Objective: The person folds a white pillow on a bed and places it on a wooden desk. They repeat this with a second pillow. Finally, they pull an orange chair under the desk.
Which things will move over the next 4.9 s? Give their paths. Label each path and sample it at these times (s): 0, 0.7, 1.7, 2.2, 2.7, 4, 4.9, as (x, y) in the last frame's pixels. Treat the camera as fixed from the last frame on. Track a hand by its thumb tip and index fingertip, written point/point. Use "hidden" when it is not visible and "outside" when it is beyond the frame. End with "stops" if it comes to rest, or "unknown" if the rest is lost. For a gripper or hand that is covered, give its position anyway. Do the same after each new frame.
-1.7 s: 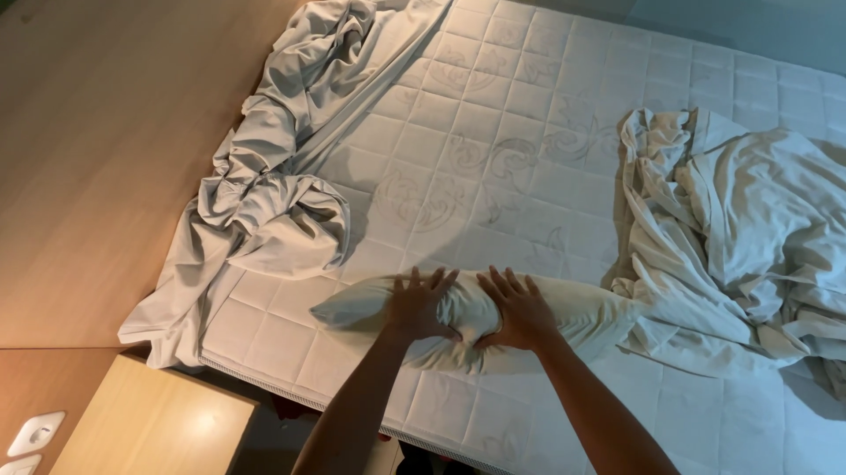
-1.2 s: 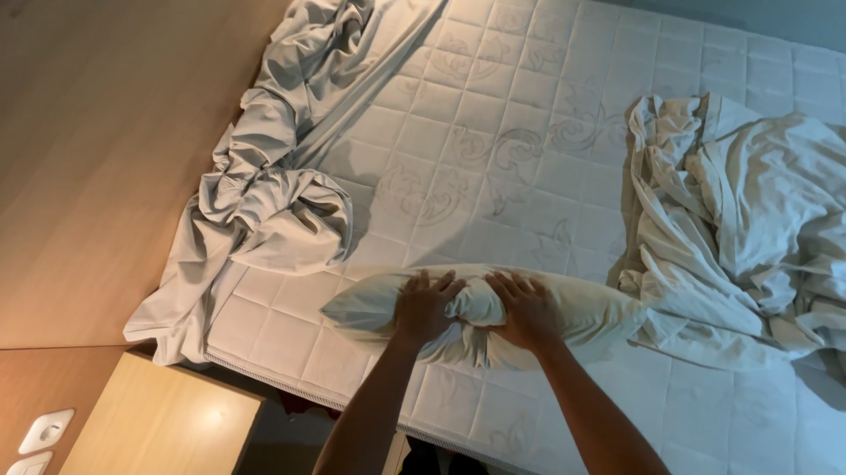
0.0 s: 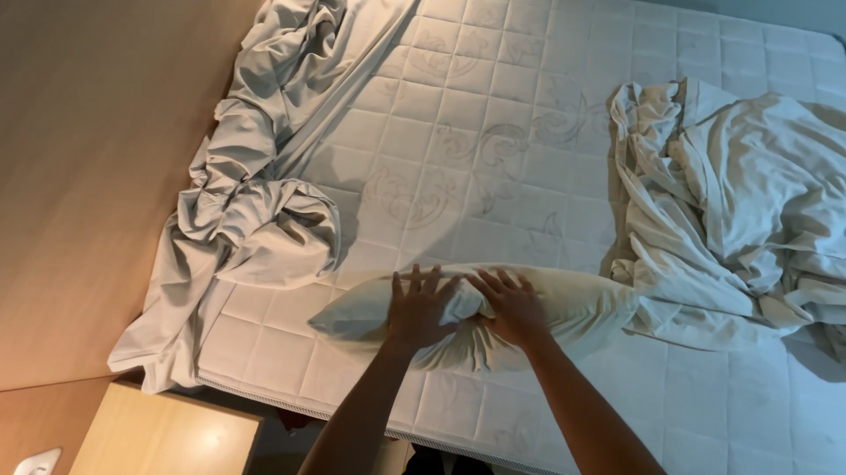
white pillow: (471, 317) (474, 322) outside outside outside outside outside
left hand: (457, 328)/(460, 275) (446, 320)/(459, 291) (696, 474)/(738, 458) outside outside outside outside
right hand: (472, 320)/(469, 274) (477, 324)/(474, 287) outside/(777, 467) outside outside outside outside

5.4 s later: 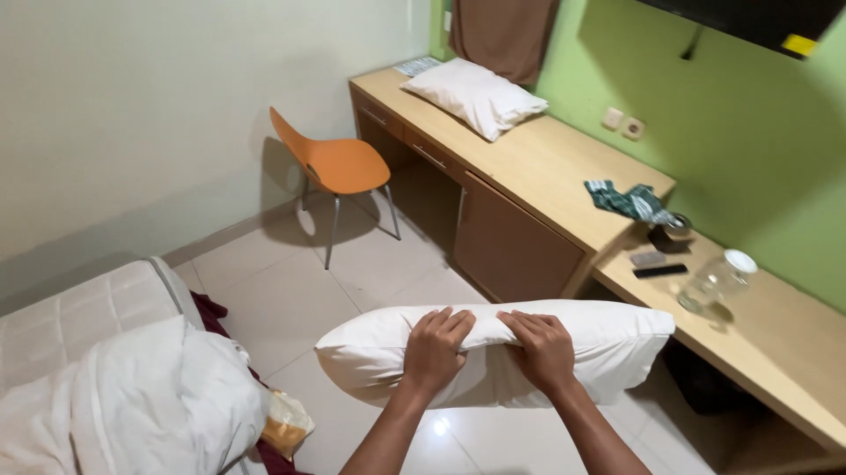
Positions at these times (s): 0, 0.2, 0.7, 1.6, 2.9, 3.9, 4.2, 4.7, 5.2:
white pillow: (492, 354) (489, 300) (488, 217) (492, 103) (468, 84) (467, 89) (463, 93) (462, 87) (456, 40)
left hand: (454, 339)/(469, 315) (453, 291)/(467, 269) (455, 216)/(467, 195) (468, 99)/(475, 83) (455, 61)/(452, 61) (439, 73)/(432, 68) (437, 83)/(431, 78) (433, 77)/(434, 80) (445, 26)/(447, 26)
right hand: (505, 339)/(497, 313) (501, 291)/(494, 266) (496, 214)/(489, 190) (496, 102)/(491, 84) (463, 63)/(467, 64) (455, 71)/(462, 70) (453, 74)/(459, 72) (456, 70)/(460, 73) (473, 27)/(475, 30)

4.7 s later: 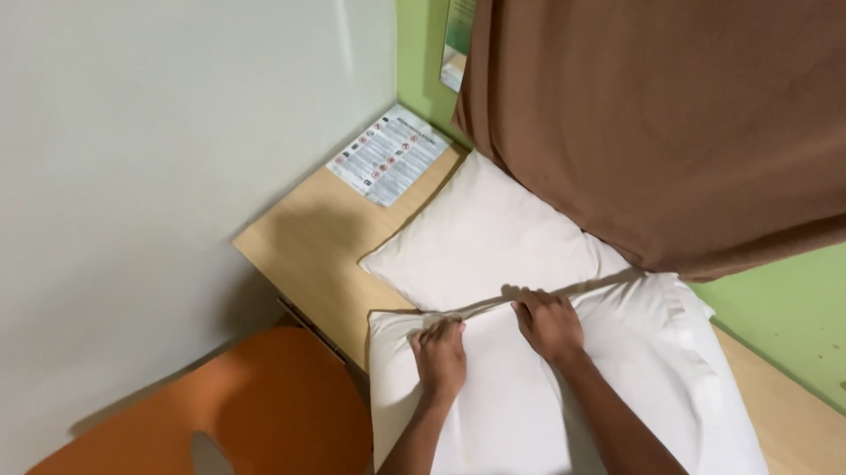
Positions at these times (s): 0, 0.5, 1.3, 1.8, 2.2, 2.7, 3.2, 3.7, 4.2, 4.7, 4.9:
white pillow: (553, 393) (565, 361) (561, 294) (555, 286) (555, 289) (556, 308) (557, 308) (556, 294) (552, 294) (559, 297) (566, 297)
left hand: (458, 325)/(458, 323) (511, 284)/(514, 279) (531, 275)/(523, 240) (529, 262)/(527, 225) (527, 271)/(523, 231) (452, 270)/(446, 238) (503, 263)/(498, 228) stops
right hand: (516, 302)/(522, 298) (606, 290)/(610, 295) (551, 254)/(569, 231) (550, 240)/(570, 224) (552, 248)/(571, 229) (484, 293)/(499, 254) (550, 288)/(575, 253) (546, 278)/(573, 248) stops

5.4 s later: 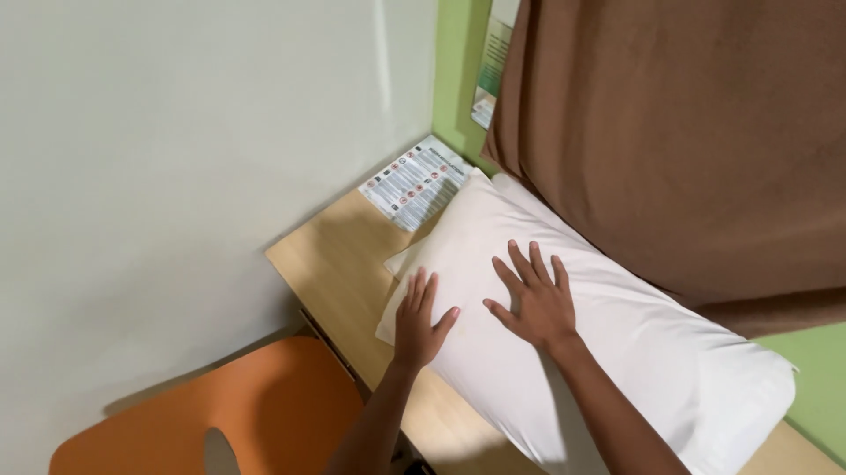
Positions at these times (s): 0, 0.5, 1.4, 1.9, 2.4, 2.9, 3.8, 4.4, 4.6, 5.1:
white pillow: (571, 340) (562, 347) (569, 348) (554, 359) outside stops
left hand: (458, 307)/(437, 272) (448, 299)/(443, 283) (490, 316)/(472, 272) (425, 321)/(412, 287) (306, 388)/(268, 357) outside outside outside outside outside
right hand: (489, 302)/(498, 258) (494, 291)/(494, 277) (521, 278)/(525, 260) (478, 288)/(491, 248) (374, 340)/(368, 290) (257, 453)/(241, 395) outside/(128, 455) (143, 455)/(145, 398) (157, 466)/(170, 406) outside/(203, 468)

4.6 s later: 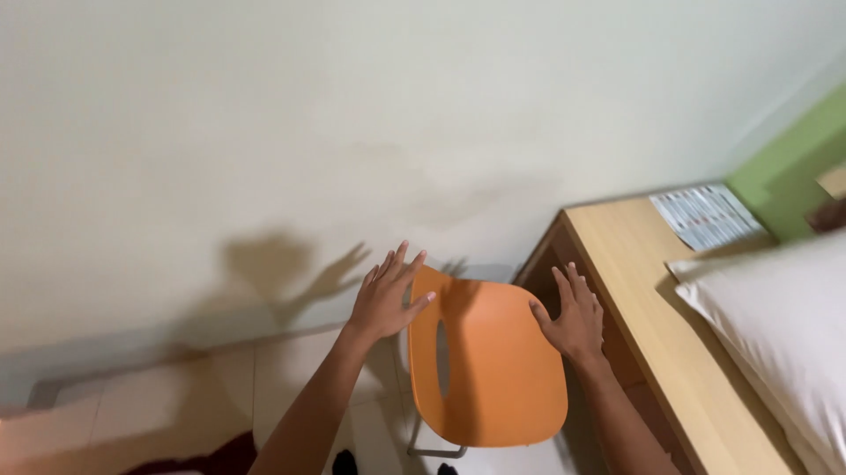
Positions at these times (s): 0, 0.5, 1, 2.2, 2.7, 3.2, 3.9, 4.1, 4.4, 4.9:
orange chair: (482, 360) (482, 360) (482, 360) (482, 360) (482, 360) (482, 360) (468, 340) (470, 341) (470, 348) (479, 364)
left hand: (432, 299)/(423, 254) (423, 285)/(434, 242) (443, 272)/(461, 234) (433, 300)/(466, 279) (399, 337)/(430, 315) (390, 342)/(425, 321) (401, 339)/(433, 329) (402, 345)/(433, 335) (403, 361)/(433, 349) (413, 396)/(440, 385)
right hand: (531, 304)/(556, 268) (535, 340)/(580, 320) (549, 351)/(597, 337) (460, 362)/(503, 370) (394, 355)/(439, 362) (385, 354)/(428, 359) (402, 355)/(433, 348) (405, 360)/(435, 353) (407, 375)/(438, 368) (420, 413)/(451, 405)

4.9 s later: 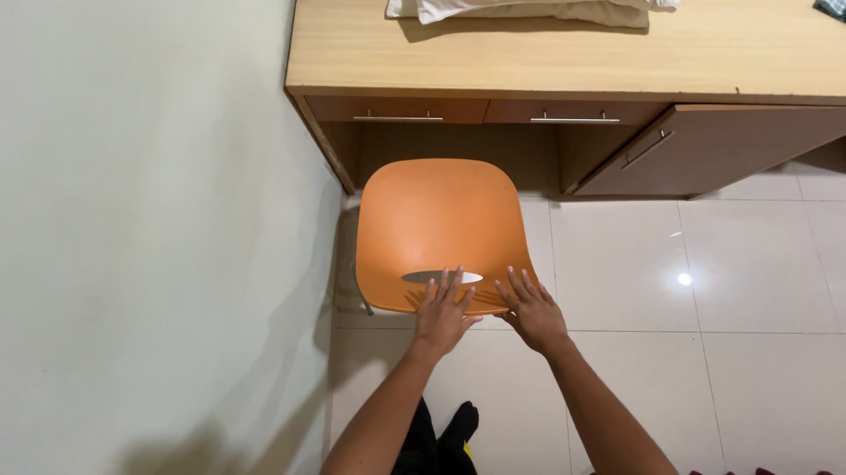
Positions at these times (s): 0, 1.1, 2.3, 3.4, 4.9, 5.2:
orange chair: (443, 239) (442, 239) (464, 242) (479, 244) (491, 201) (493, 193)
left hand: (481, 320)/(473, 287) (443, 320)/(434, 269) (463, 319)/(465, 276) (496, 323)/(480, 261) (516, 263)/(504, 200) (519, 252)/(507, 189)
right hand: (498, 316)/(497, 281) (475, 317)/(472, 276) (500, 320)/(501, 297) (517, 320)/(535, 269) (535, 261)/(554, 208) (538, 250)/(555, 197)

